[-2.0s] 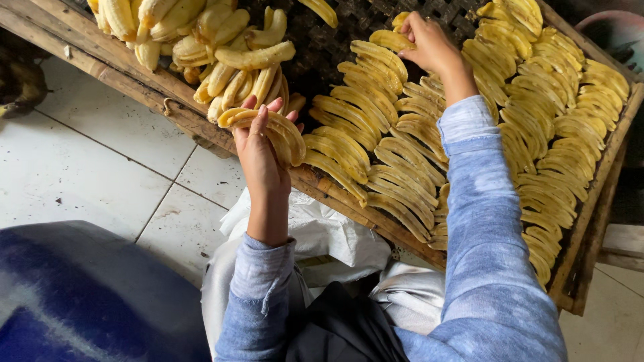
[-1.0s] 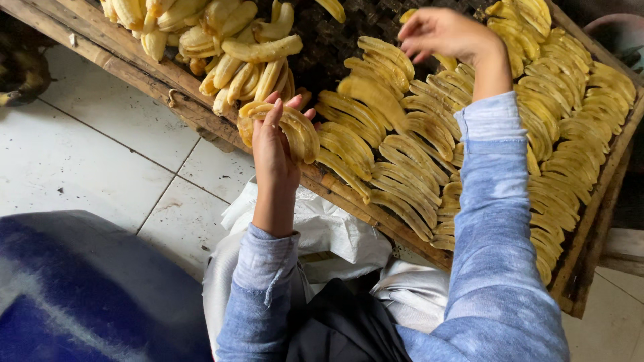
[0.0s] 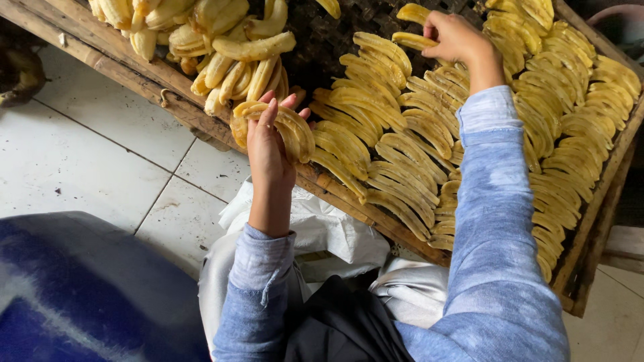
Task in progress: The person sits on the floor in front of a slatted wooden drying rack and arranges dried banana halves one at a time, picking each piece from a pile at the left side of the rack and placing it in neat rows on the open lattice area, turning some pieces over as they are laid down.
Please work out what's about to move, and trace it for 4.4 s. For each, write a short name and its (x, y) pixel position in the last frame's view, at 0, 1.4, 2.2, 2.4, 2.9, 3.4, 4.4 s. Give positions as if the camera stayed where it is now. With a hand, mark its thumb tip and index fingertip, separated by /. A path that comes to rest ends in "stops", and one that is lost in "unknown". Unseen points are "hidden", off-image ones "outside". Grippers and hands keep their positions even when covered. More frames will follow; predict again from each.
bunch of banana halves: (284, 124) (282, 123) (282, 123) (287, 123) (286, 122) (288, 124) (302, 116)
banana half: (415, 41) (397, 39) stops
banana half: (416, 14) hidden (409, 31) stops
banana half: (373, 102) (373, 102) (373, 102) (357, 100) (438, 21) (430, 29) (422, 31)
left hand: (269, 103)/(270, 90) (265, 103)/(265, 91) (266, 102)/(265, 89) (270, 102)/(270, 89) (271, 101)/(270, 89) (274, 103)/(272, 91) (306, 108)/(307, 98)

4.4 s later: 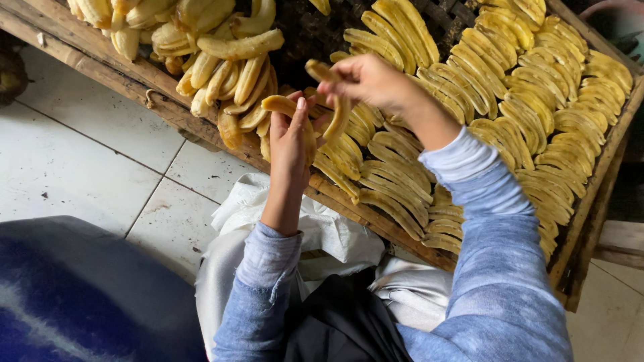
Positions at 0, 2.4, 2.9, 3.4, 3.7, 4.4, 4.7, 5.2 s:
bunch of banana halves: (294, 115) (297, 108) (280, 105) (271, 99) (214, 106) (159, 37) outside (48, 54)
banana half: (340, 99) (422, 23) stops
banana half: (320, 5) (451, 21) (436, 22) (434, 19) stops
left hand: (298, 107)/(299, 97) (302, 110)/(297, 104) (283, 104)/(276, 93) (246, 92)/(265, 77) (175, 114)/(199, 84) (165, 38)/(147, 26) outside (26, 47)/(25, 32)
right hand: (330, 86)/(323, 89) outside (418, 9)/(426, 3) unknown

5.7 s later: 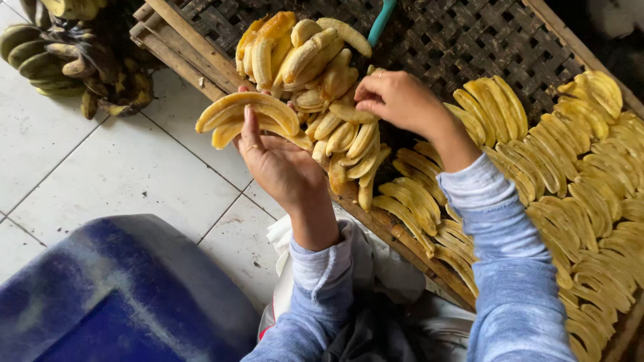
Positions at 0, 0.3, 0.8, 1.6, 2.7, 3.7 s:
bunch of banana halves: (248, 113) (258, 109) (267, 96) (264, 101) (281, 102) (303, 103)
banana half: (352, 113) (344, 109) (466, 78) (511, 88) (520, 96) (520, 96)
banana half: hidden hidden (359, 128) (359, 128) (355, 142) (528, 94)
left hand: (244, 116)/(235, 98) (259, 112)/(250, 95) (265, 98)/(262, 79) (263, 107)/(255, 88) (284, 104)/(270, 86) (305, 107)/(289, 88)
right hand: (359, 104)/(361, 91) (356, 118)/(358, 106) (456, 69)/(451, 67) (502, 77)/(505, 71) (353, 127)/(352, 124) (515, 77)/(523, 74)

